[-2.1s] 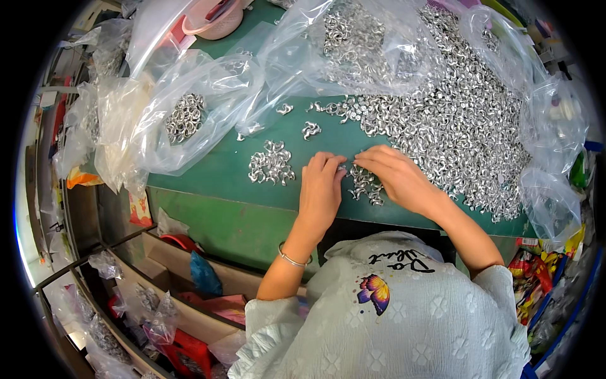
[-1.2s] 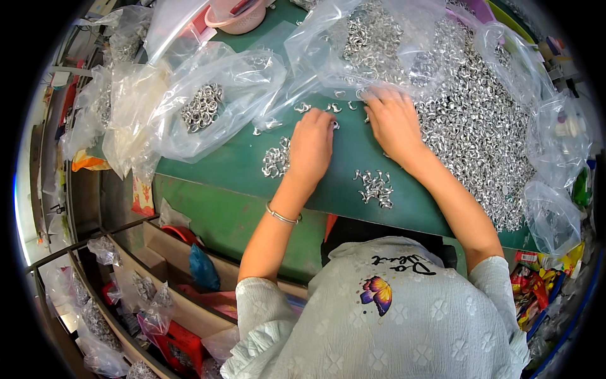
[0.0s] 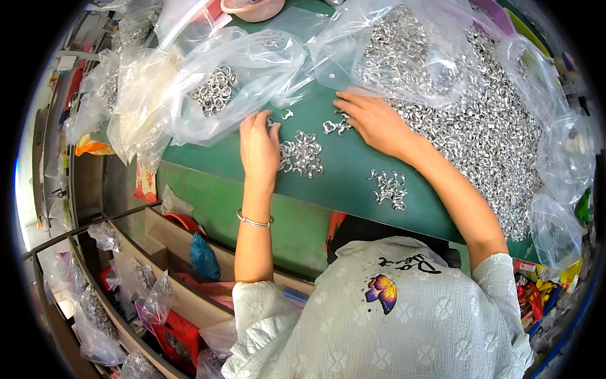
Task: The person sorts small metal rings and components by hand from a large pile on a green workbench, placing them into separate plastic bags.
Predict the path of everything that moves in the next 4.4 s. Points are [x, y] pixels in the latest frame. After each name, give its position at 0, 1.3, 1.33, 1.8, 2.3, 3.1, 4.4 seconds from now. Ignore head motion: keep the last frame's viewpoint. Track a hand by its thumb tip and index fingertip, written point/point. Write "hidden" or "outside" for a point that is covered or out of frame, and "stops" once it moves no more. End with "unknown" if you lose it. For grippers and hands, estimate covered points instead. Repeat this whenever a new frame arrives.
bunch of curved silver metal pieces: [300, 154] [260, 129] [255, 134] stops
small bunch of curved silver metal pieces: [337, 124] [337, 124] [337, 124] [346, 145] [345, 151] [343, 153] [336, 161]
left hand: [274, 125]/[272, 113] [280, 125]/[269, 113] [284, 126]/[272, 113] [347, 156]/[341, 135] [336, 146]/[337, 129] [352, 169]/[355, 155] [355, 117]/[357, 98]
right hand: [353, 120]/[342, 103] [366, 134]/[355, 115] [367, 137]/[356, 117] [368, 145]/[353, 127] [366, 137]/[360, 124] [391, 129]/[383, 107] [392, 124]/[392, 114]

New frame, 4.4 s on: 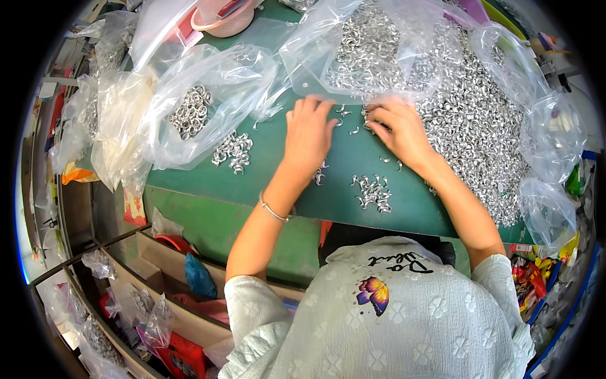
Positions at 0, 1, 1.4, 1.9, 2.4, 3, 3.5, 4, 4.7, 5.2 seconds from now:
left hand: [332, 123]/[333, 104] [325, 109]/[328, 96] [344, 133]/[353, 115] [332, 125]/[335, 109] [328, 131]/[330, 111] [323, 125]/[321, 102] [320, 122]/[323, 105] [322, 134]/[318, 111] [326, 134]/[329, 118] [324, 136]/[330, 122]
right hand: [370, 126]/[369, 116] [347, 107]/[338, 101] [398, 143]/[393, 136] [539, 138]/[538, 129] [534, 76]/[531, 73] [519, 81]/[516, 78] [364, 153]/[357, 122] [361, 136]/[351, 124] [359, 125]/[349, 110] [360, 137]/[348, 124]

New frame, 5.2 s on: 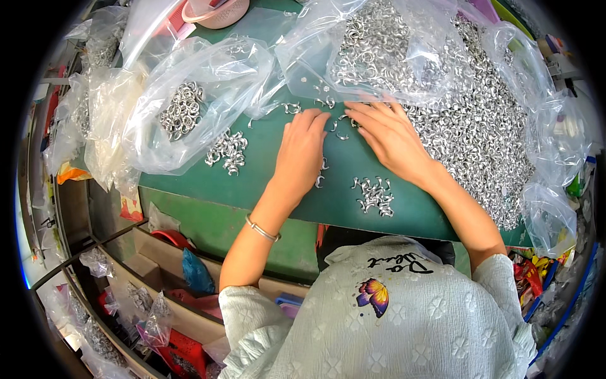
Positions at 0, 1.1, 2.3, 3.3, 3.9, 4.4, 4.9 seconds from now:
left hand: [324, 136]/[331, 121] [317, 139]/[318, 125] [338, 161]/[351, 145] [302, 133]/[298, 115] [291, 126]/[291, 104] [283, 132]/[283, 117] [286, 140]/[279, 123]
right hand: [362, 137]/[349, 122] [360, 149]/[348, 124] [376, 149]/[366, 122] [346, 133]/[331, 112] [321, 129]/[322, 113] [307, 122]/[302, 110] [307, 120]/[297, 104]

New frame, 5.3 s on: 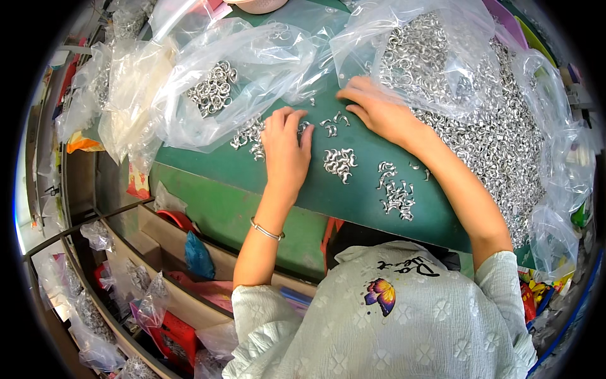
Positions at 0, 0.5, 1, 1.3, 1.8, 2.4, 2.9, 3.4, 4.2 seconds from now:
left hand: [309, 127]/[305, 114] [306, 130]/[298, 115] [324, 120]/[323, 110] [331, 127]/[326, 112] [309, 133]/[309, 123] [289, 136]/[284, 118] [291, 123]/[287, 107] [298, 139]/[297, 129] [338, 141]/[347, 124]
right hand: [348, 113]/[341, 103] [334, 112]/[332, 106] [348, 120]/[349, 112] [352, 118]/[342, 107] [328, 116]/[310, 103] [351, 120]/[344, 111] [318, 118]/[306, 113] [339, 110]/[325, 103] [369, 134]/[357, 118]

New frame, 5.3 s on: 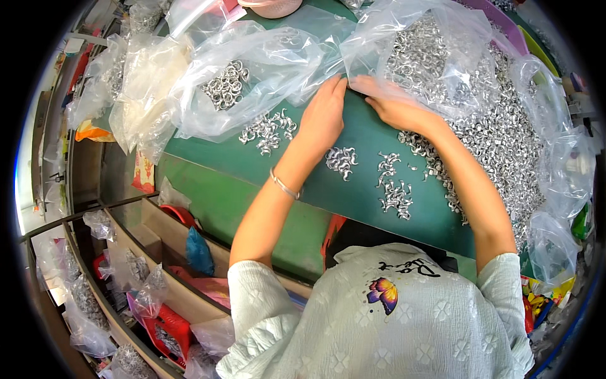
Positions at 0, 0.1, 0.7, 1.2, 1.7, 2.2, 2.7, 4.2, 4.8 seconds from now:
left hand: [340, 103]/[346, 83] [347, 100]/[352, 82] [361, 122]/[361, 115] [343, 113]/[347, 98] [368, 175]/[382, 153] [375, 196]/[393, 169] [386, 188]/[405, 164] [361, 150]/[362, 140] [357, 154]/[358, 143]
right hand: [367, 100]/[352, 82] [377, 96]/[364, 77] [394, 109]/[383, 86] [392, 128]/[382, 107] [417, 155]/[404, 131] [409, 206]/[409, 177] [415, 178]/[412, 152] [376, 148]/[373, 146] [387, 123]/[384, 114]

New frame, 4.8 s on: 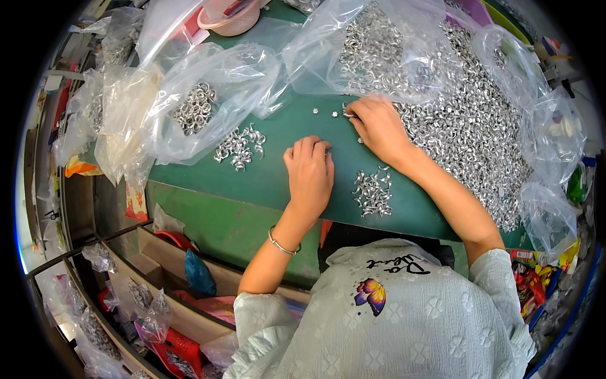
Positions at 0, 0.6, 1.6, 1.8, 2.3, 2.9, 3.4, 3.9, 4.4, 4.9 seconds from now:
small silver metal ring: hidden hidden [405, 176] [428, 191] [480, 231] [505, 248] [542, 239] [529, 223] hidden hidden
left hand: [329, 156]/[328, 145] [335, 155]/[331, 143] [397, 182]/[400, 171] [415, 197]/[422, 188] [468, 241]/[479, 223] [492, 255]/[506, 241] [479, 233]/[489, 212] [488, 329]/[499, 319] unknown
right hand: [353, 120]/[349, 112] [350, 107]/[344, 97] [408, 181]/[400, 175] [426, 200]/[427, 192] [481, 241]/[491, 234] [507, 255]/[514, 249] [540, 240]/[543, 240] [530, 223]/[528, 225] [559, 239]/[562, 236] [451, 198]/[453, 189]

